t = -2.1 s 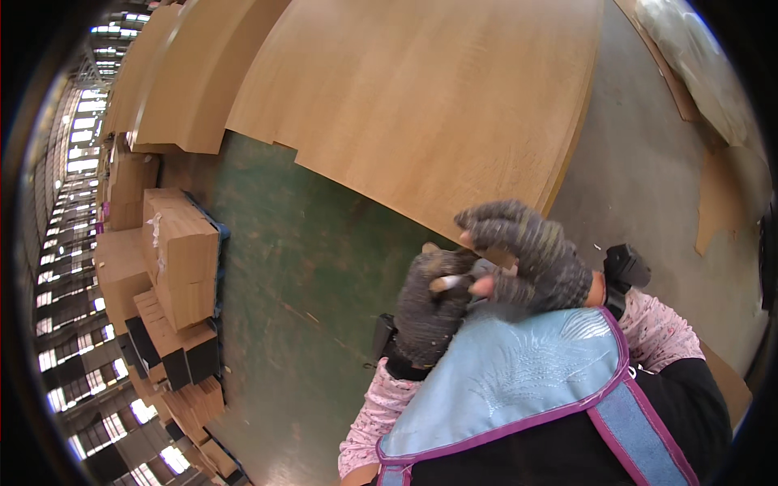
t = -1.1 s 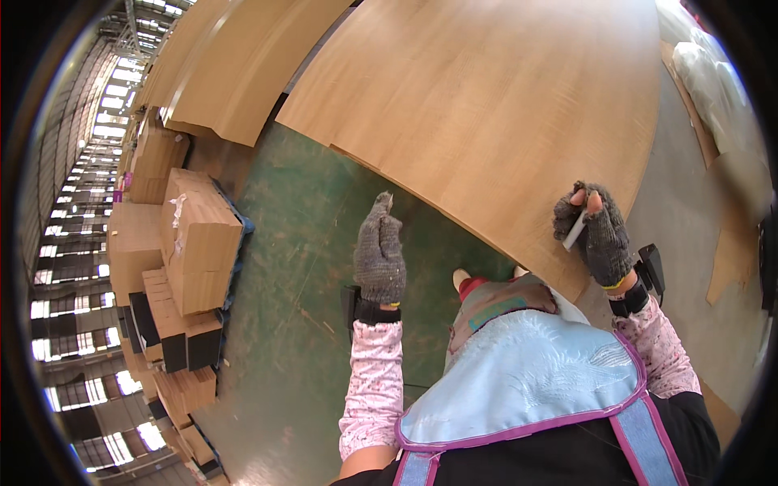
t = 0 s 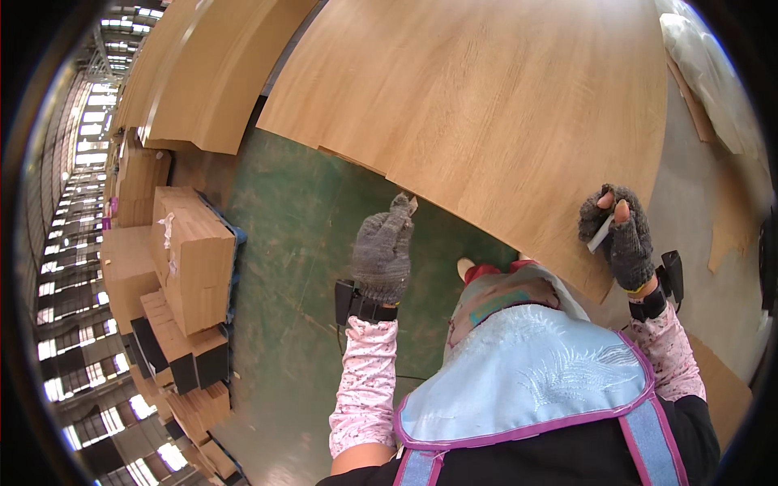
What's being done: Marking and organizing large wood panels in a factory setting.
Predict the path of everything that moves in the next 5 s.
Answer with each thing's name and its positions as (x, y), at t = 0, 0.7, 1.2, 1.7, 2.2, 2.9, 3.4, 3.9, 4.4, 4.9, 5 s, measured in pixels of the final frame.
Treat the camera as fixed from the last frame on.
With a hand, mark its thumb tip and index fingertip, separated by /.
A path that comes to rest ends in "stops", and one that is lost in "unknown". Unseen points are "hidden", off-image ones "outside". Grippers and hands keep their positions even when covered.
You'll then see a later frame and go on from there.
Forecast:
small piece of sandpaper: (411, 204) (432, 211) (460, 232) (440, 219) (445, 222) (452, 228) (449, 225) (452, 231) (461, 232) (454, 231) (480, 246)
white marking stick: (601, 234) (599, 234) (595, 235) (593, 234) (592, 235) (589, 235) (589, 235) stops
left hand: (404, 223)/(401, 206) (432, 236)/(435, 217) (447, 253)/(454, 239) (437, 243)/(438, 227) (443, 244)/(443, 229) (446, 250)/(446, 230) (441, 248)/(442, 226) (452, 255)/(453, 230) (458, 258)/(458, 237) (453, 255)/(453, 236) (475, 270)/(478, 245)
right hand: (625, 202)/(602, 203) (624, 203)/(600, 204) (619, 204)/(595, 205) (616, 203)/(592, 204) (615, 205)/(591, 204) (612, 202)/(590, 205) (610, 206)/(587, 206) (607, 205)/(585, 205) (604, 205)/(582, 207) stops

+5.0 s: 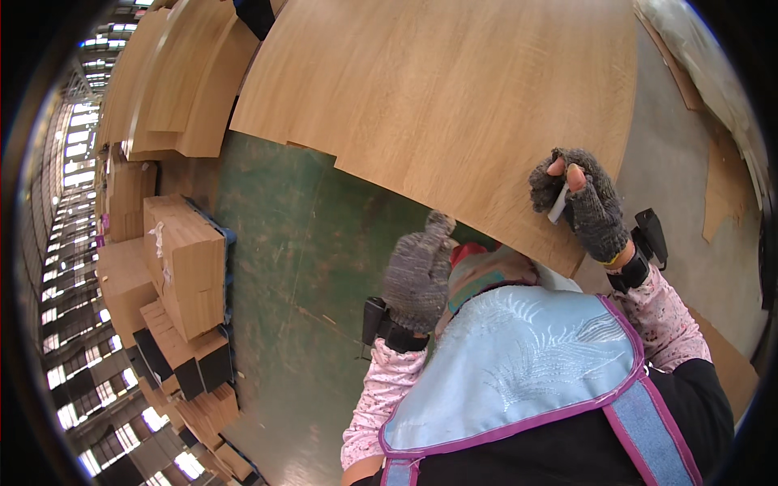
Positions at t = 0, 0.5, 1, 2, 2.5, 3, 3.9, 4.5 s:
small piece of sandpaper: (447, 221) (469, 233) (474, 245) (462, 244) (461, 244) (466, 249) (466, 263) (475, 261)
white marking stick: (558, 204) (556, 206) (552, 208) (545, 215) (542, 217) (542, 220) (534, 229) (602, 230)
left hand: (444, 247)/(445, 221) (462, 255)/(466, 234) (464, 271)/(467, 255) (457, 269)/(459, 257) (461, 271)/(460, 249) (463, 274)/(464, 255) (471, 277)/(465, 277) (476, 270)/(469, 273)
right hand: (574, 168)/(552, 171) (571, 171)/(548, 172) (563, 171)/(538, 175) (551, 177)/(529, 184) (550, 179)/(525, 186) (551, 176)/(525, 188) (538, 187)/(516, 197) (623, 189)/(595, 199)

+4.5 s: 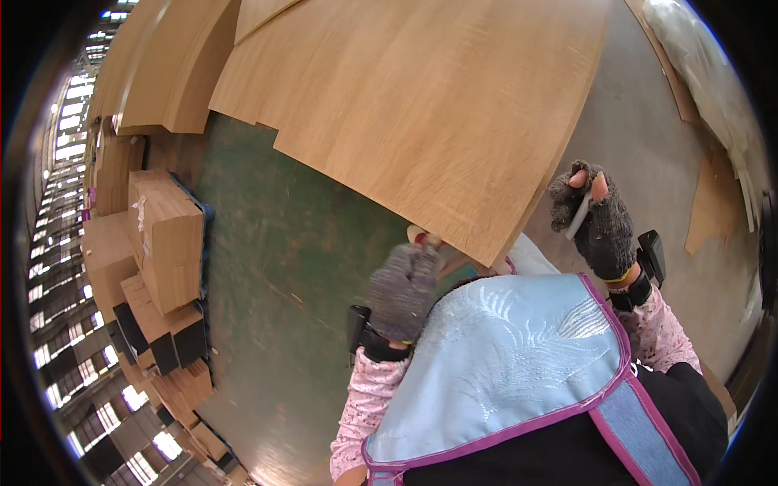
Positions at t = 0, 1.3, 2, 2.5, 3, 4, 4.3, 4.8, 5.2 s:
small piece of sandpaper: (432, 241) (402, 222) (424, 231) (447, 243) (456, 254) (347, 194) (354, 198) (311, 174) (292, 150)
white marking stick: (577, 217) (566, 230) (563, 231) (562, 230) (561, 229) (540, 219) (540, 220) (541, 212) (554, 200)
left hand: (431, 251)/(424, 254) (401, 245)/(391, 217) (418, 260)/(420, 238) (439, 270)/(440, 242) (441, 274)/(441, 258) (343, 208)/(344, 216) (352, 206)/(350, 216) (316, 180)/(322, 196) (295, 152)/(302, 167)
right hand: (605, 173)/(572, 182) (589, 184)/(559, 196) (584, 186)/(555, 198) unknown

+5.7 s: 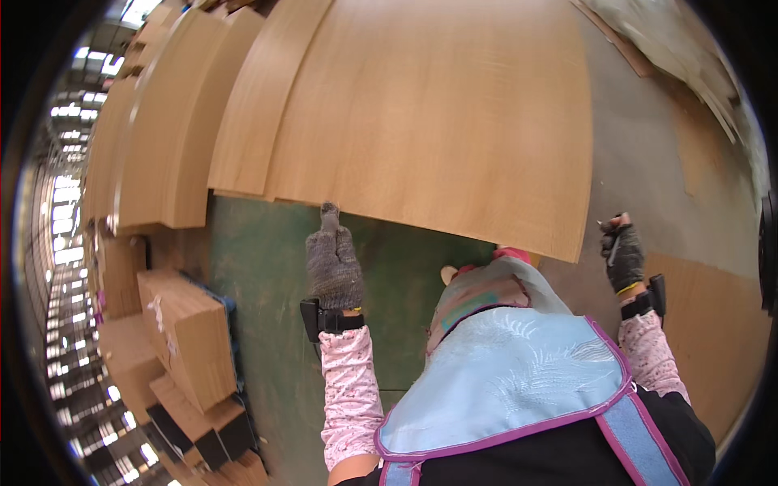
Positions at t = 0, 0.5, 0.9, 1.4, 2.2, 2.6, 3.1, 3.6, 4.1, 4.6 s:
small piece of sandpaper: (329, 207) (534, 280) (460, 267) (490, 281) (493, 282) (485, 280) (498, 285) (518, 291) (429, 272) (420, 272)
left hand: (341, 233)/(327, 211) (515, 309)/(527, 276) (462, 290)/(462, 267) (482, 303)/(483, 279) (490, 307)/(495, 289) (487, 308)/(484, 285) (494, 308)/(489, 282) (507, 314)/(509, 293) (429, 294)/(420, 278) (418, 295)/(412, 277)
right hand: (626, 215)/(614, 221) (586, 282)/(574, 290) (596, 284)/(585, 291) (595, 276)/(586, 285) stops

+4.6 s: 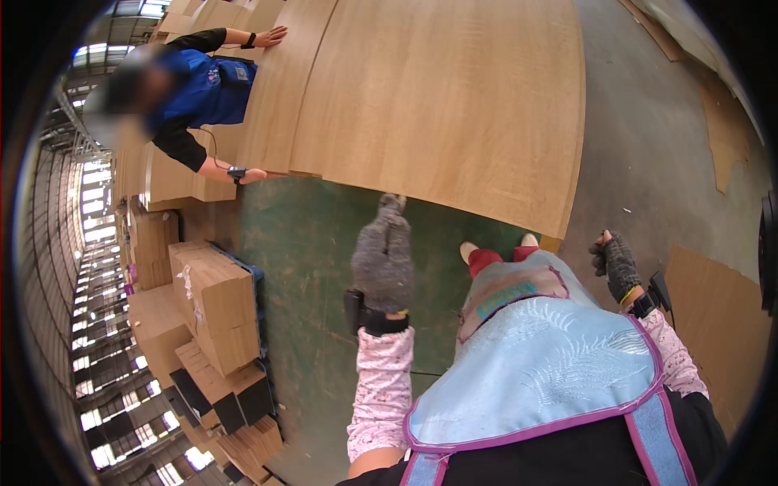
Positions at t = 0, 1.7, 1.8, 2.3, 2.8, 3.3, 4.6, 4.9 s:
small piece of sandpaper: (399, 200) (346, 128) (375, 116) (415, 120) (408, 125) (401, 118) (461, 204) (441, 201)
large oak-grain wood panel: (452, 67) (533, 35) (539, 38) (534, 40) (525, 46) (516, 38) (518, 63) (521, 64)
left hand: (395, 224)/(392, 207) (357, 139)/(358, 133) (382, 130)/(384, 123) (420, 139)/(416, 123) (411, 146)/(406, 126) (405, 138)/(396, 109) (463, 231)/(462, 205) (451, 230)/(449, 211)
right hand: (607, 232)/(599, 242) (611, 212)/(642, 198) (610, 216)/(649, 203) (619, 219)/(660, 212) (633, 215)/(636, 216) (627, 218)/(634, 214) (601, 228)/(614, 197) (596, 232)/(611, 197)

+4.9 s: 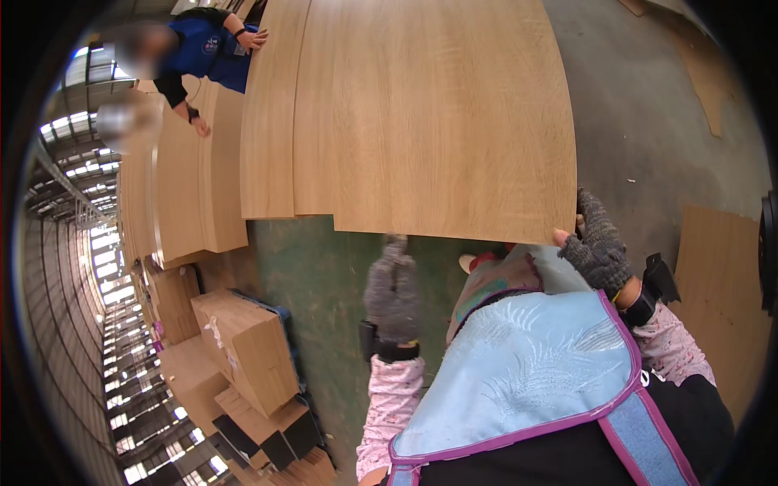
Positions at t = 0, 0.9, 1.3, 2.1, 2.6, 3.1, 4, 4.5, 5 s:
small piece of sandpaper: (396, 239) (468, 250) (452, 248) (470, 249) (513, 259) (467, 252) (468, 248) (470, 251) (474, 255)
large oak-grain wood panel: (438, 87) (438, 95) (436, 97) (435, 99) stops
left hand: (410, 264)/(407, 246) (464, 276)/(462, 254) (457, 273)/(453, 252) (463, 270)/(456, 246) (496, 283)/(497, 260) (463, 276)/(460, 253) (462, 273)/(460, 255) (468, 276)/(466, 260) (468, 280)/(467, 261)

